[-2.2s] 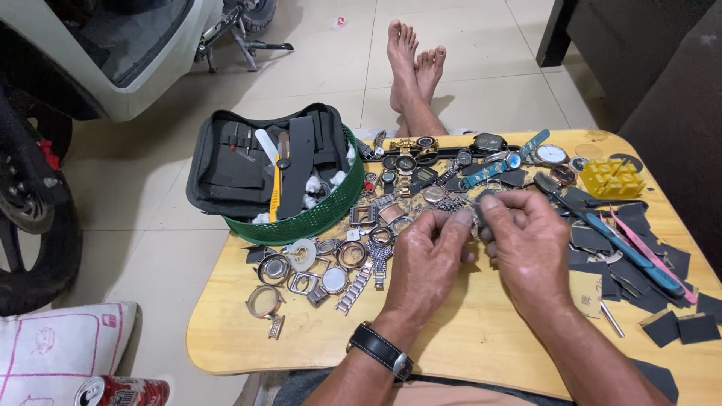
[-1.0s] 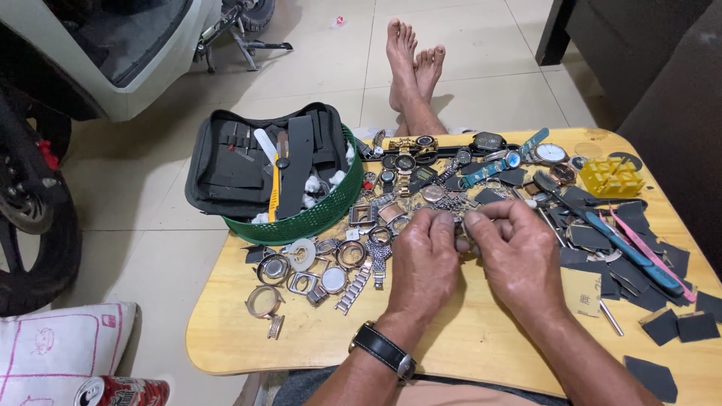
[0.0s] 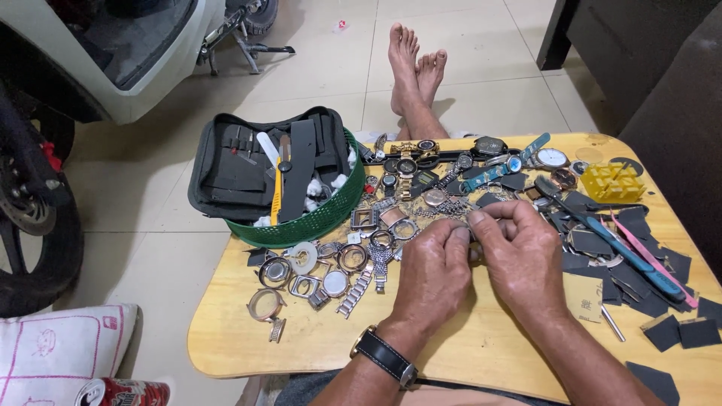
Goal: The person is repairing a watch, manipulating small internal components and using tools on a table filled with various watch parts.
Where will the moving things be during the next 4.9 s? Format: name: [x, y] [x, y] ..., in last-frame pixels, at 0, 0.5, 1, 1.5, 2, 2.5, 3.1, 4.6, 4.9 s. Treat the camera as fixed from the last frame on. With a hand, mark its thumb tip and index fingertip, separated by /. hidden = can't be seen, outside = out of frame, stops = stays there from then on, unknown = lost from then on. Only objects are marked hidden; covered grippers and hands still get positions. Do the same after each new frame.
left hand: [464, 232]/[479, 239] [457, 230]/[476, 236] [456, 232]/[474, 233] [452, 222]/[469, 234] [471, 230]/[485, 242] [467, 230]/[483, 241] [457, 227]/[476, 235] [459, 231]/[478, 239] [462, 235]/[480, 241]
right hand: [479, 217]/[484, 215] [482, 212]/[485, 210] [483, 208]/[488, 207] [476, 211]/[478, 211] [483, 207]/[489, 201] stops

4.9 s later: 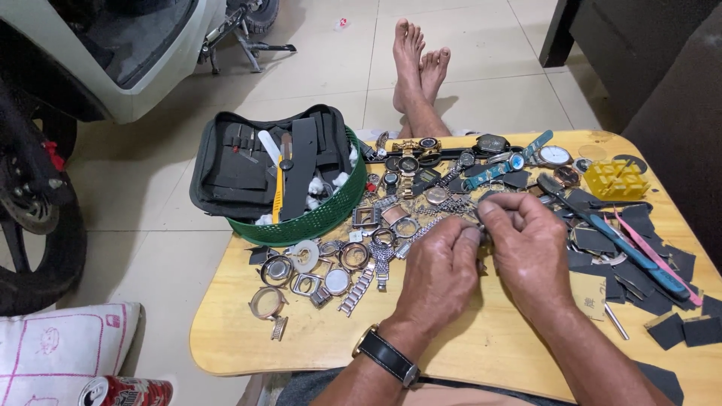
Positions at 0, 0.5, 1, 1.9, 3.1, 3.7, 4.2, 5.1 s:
round silver watch case: [482, 235] [482, 235] [480, 236] [476, 234] [477, 231] [476, 235] [468, 231] [481, 237]
right hand: [492, 207]/[490, 201] [484, 208]/[485, 201] [474, 211]/[474, 205] [479, 211]/[481, 203] [481, 215]/[480, 210] [483, 211]/[485, 208] [479, 214]/[479, 211] [487, 205]/[492, 202]

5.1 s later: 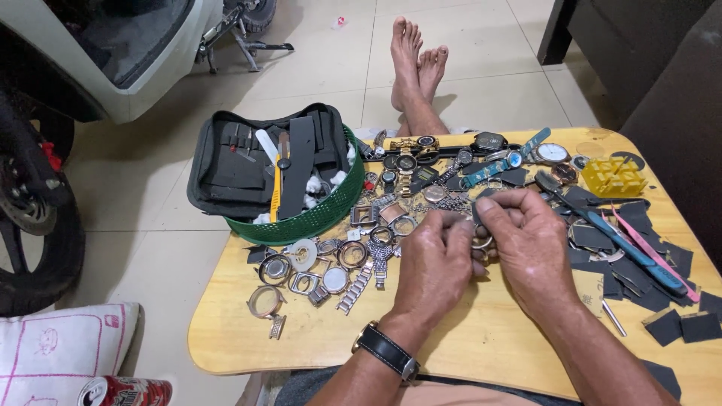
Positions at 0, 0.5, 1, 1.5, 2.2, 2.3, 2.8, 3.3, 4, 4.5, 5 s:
round silver watch case: [479, 236] [470, 230] [484, 240] [471, 229] [472, 231] [464, 224] [478, 228] [467, 223] [479, 239] [470, 234] [482, 236]
left hand: [470, 222]/[473, 225] [458, 222]/[466, 228] [465, 227]/[473, 236] [453, 220]/[459, 223] [458, 220]/[464, 223] [445, 215]/[453, 215] [458, 220]/[469, 227] [450, 216]/[458, 219] [467, 225]/[474, 224] [451, 225]/[460, 218] [468, 232]/[467, 216]
right hand: [485, 204]/[490, 200] [475, 210]/[485, 201] [481, 203]/[484, 195] [479, 211]/[482, 201] [480, 206]/[484, 200] [473, 213]/[481, 201] [490, 197]/[495, 193] [479, 200]/[487, 199] [472, 199]/[474, 204] [476, 207]/[469, 213] [483, 211]/[473, 205]

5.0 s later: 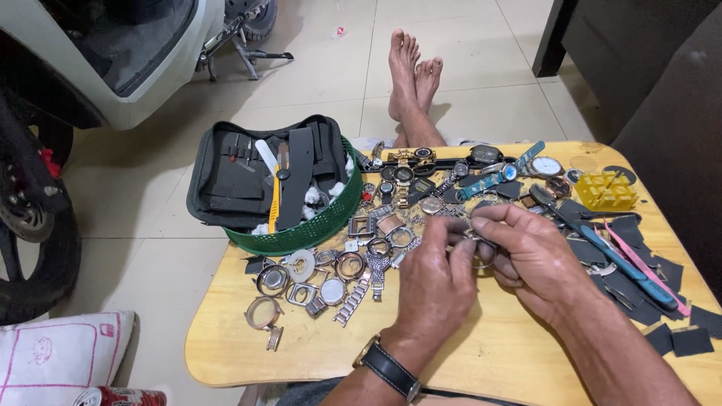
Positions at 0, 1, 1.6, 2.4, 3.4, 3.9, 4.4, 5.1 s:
round silver watch case: [481, 248] [480, 236] [483, 249] [467, 240] [484, 251] [485, 250] [472, 241] [474, 231]
left hand: [467, 244]/[466, 228] [466, 243]/[460, 225] [470, 243]/[474, 242] [451, 237]/[456, 236] [472, 240]/[477, 242] [474, 241]/[474, 245] [462, 236]/[469, 227] [466, 230]/[463, 225]
right hand: [482, 223]/[472, 216] [490, 216]/[487, 206] [482, 224]/[474, 213] [485, 237]/[472, 222] [486, 220]/[477, 211] [487, 218]/[481, 209] [487, 219]/[481, 208] [496, 216]/[490, 200]

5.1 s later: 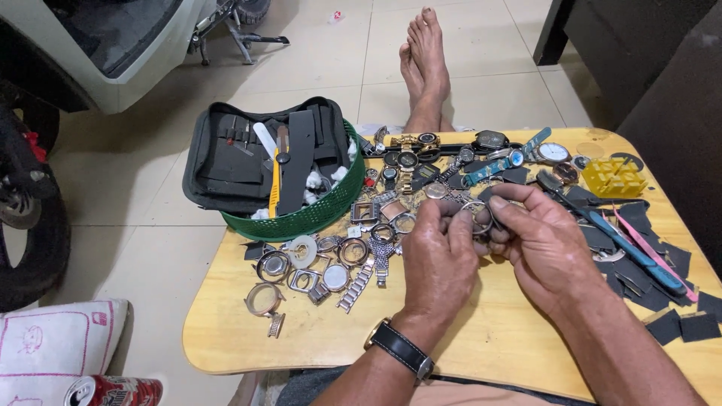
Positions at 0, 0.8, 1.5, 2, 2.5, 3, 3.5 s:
small dark sandpaper piece: [491, 198] [489, 199] [482, 205] stops
left hand: [469, 218]/[467, 213] [463, 210]/[465, 203] [474, 225]/[478, 219] [473, 228]/[480, 222] [470, 230]/[480, 229] stops
right hand: [500, 204]/[493, 188] [494, 198]/[492, 194] [482, 198]/[479, 188] [488, 203]/[487, 201] stops

